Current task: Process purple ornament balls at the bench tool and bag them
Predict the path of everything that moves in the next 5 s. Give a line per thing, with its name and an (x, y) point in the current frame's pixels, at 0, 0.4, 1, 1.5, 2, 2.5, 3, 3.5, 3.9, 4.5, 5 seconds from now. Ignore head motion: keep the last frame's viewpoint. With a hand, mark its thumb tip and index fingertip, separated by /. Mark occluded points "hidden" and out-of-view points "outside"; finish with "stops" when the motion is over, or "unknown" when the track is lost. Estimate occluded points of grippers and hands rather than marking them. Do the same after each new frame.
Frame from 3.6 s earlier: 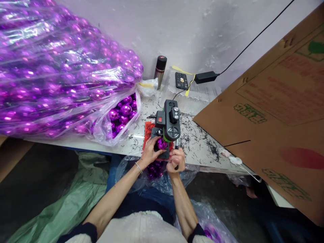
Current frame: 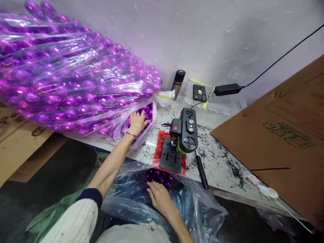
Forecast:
purple ornament ball: hidden (144, 143) (158, 176) (165, 151) (170, 154) (172, 154) (174, 155) (174, 156) (173, 166) hidden hidden
black drill press lever: (201, 172) (201, 172) (201, 172) (201, 172) (201, 172) (202, 174) (192, 175) (186, 174) (198, 176) (195, 175) (195, 175)
left hand: (148, 120)/(143, 111) (152, 145)/(146, 136) (162, 186)/(160, 164) (169, 153)/(164, 147) (172, 158)/(169, 147) (175, 160)/(170, 148) (176, 162)/(172, 149) (177, 162)/(172, 149) (172, 176)/(169, 158) (137, 122)/(136, 118) (151, 136)/(156, 142)
right hand: (149, 189)/(145, 184) (156, 190)/(152, 178) (160, 179)/(160, 167) (160, 184)/(156, 177) (168, 189)/(163, 182) (189, 172)/(192, 165) (192, 174)/(183, 175) (188, 174)/(181, 174) (197, 168)/(187, 173) (192, 169)/(183, 173) (192, 168)/(182, 172)

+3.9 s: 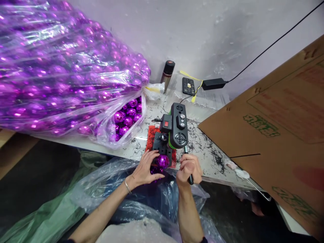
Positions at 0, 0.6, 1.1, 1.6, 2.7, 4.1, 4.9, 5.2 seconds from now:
purple ornament ball: hidden hidden (146, 144) (153, 149) (165, 149) (162, 155) (156, 181) hidden
left hand: (163, 171)/(160, 153) (124, 117)/(124, 113) (141, 132)/(146, 138) (151, 146)/(151, 142) (166, 156)/(161, 145) (166, 165)/(161, 150) unknown
right hand: (187, 163)/(178, 168) (183, 163)/(174, 168) (183, 163)/(174, 167) (193, 157)/(181, 167) (187, 160)/(178, 167) (190, 159)/(180, 168) (185, 162)/(176, 168) (187, 161)/(177, 169)

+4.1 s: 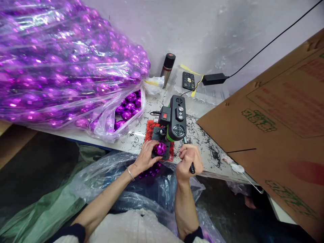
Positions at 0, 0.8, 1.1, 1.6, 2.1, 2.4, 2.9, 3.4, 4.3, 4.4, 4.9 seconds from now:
purple ornament ball: (160, 148) (154, 172) hidden hidden hidden hidden hidden hidden hidden hidden hidden
purple ornament ball: hidden hidden (142, 134) (151, 140) (161, 142) (162, 144) (163, 143) (163, 143) (164, 144) (163, 144) (153, 175)
black drill press lever: (190, 159) (183, 161) (184, 160) (189, 159) (189, 160) (189, 161) (185, 161) (180, 162) (178, 161) (184, 161) (184, 161)
right hand: (187, 151)/(177, 160) (182, 154)/(173, 161) (184, 153)/(174, 161) (188, 149)/(178, 159) (186, 150)/(177, 158) (186, 151)/(177, 159) (184, 154)/(174, 160) (179, 160)/(171, 161) (179, 158)/(170, 161) (184, 155)/(174, 160) (183, 153)/(174, 160)

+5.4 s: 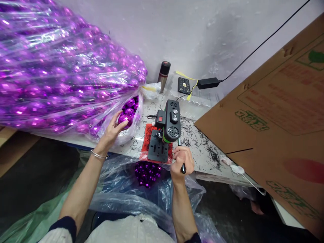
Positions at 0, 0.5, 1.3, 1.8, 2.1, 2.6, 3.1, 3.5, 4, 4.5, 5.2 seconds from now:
purple ornament ball: (124, 121) (151, 144) (158, 147) (160, 146) (161, 147) (161, 147) (162, 147) (163, 146) (162, 161) hidden hidden
black drill press lever: (182, 160) (186, 158) (185, 161) (184, 160) (182, 162) (177, 163) (177, 163) (174, 162) (180, 161) (180, 162) (186, 156)
left hand: (130, 123)/(126, 114) (156, 148)/(149, 138) (160, 153)/(159, 141) (164, 153)/(161, 140) (164, 154)/(161, 141) (165, 153)/(161, 141) (165, 153)/(162, 141) (164, 152)/(162, 140) (145, 142)/(147, 135) (137, 111)/(131, 110) (137, 119)/(139, 121)
right hand: (181, 152)/(172, 161) (182, 148)/(174, 158) (181, 150)/(174, 160) (181, 150)/(174, 159) (179, 154)/(171, 160) (178, 161)/(168, 163) (177, 161)/(168, 163) (175, 159)/(168, 163) (180, 154)/(171, 162) (179, 154)/(170, 162) (185, 146)/(176, 158)

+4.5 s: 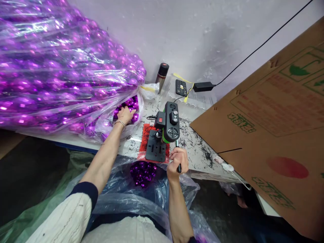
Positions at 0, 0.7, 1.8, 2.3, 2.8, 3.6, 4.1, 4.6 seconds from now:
purple ornament ball: hidden (138, 126) (158, 144) (158, 146) (159, 147) (157, 153) hidden hidden
black drill press lever: (179, 161) (186, 155) (185, 157) (176, 162) (175, 162) (185, 160) (180, 162) (183, 160)
left hand: (135, 111)/(129, 109) (135, 118)/(138, 121) (161, 151)/(158, 139) (161, 152)/(158, 141) (161, 153)/(158, 141) (159, 160)/(158, 149) (136, 119)/(133, 117) (129, 120)/(133, 121)
right hand: (179, 154)/(170, 161) (185, 145)/(176, 157) (183, 148)/(174, 156) (177, 156)/(168, 161) (177, 159)/(167, 162) (183, 153)/(174, 160) (180, 154)/(170, 161) (184, 150)/(173, 159)

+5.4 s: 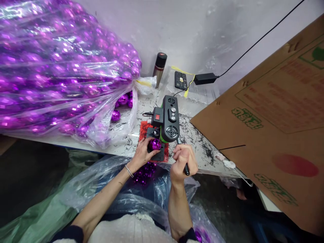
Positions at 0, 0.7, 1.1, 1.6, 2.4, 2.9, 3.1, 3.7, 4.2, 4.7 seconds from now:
purple ornament ball: (115, 116) (115, 116) (115, 116) (115, 116) (119, 115) (140, 140) (148, 143) (154, 145) (156, 145) (156, 145)
black drill press lever: (184, 161) (174, 163) (173, 163) (177, 163) (176, 162) (185, 159) (184, 160) (185, 160) (184, 162) (174, 163)
left hand: (158, 150)/(154, 140) (159, 152)/(153, 140) (159, 151)/(154, 140) (159, 151)/(154, 140) (123, 115)/(120, 108) (143, 141)/(140, 131) (151, 148)/(147, 137) (156, 150)/(156, 139) (158, 151)/(155, 139) (159, 151)/(156, 139)
right hand: (183, 151)/(172, 160) (175, 161)/(165, 163) (175, 161)/(166, 163) (178, 156)/(168, 163) (176, 156)/(166, 162) (183, 149)/(172, 160) (183, 149)/(172, 159) (182, 149)/(172, 160) (181, 152)/(171, 161) (175, 160)/(165, 164)

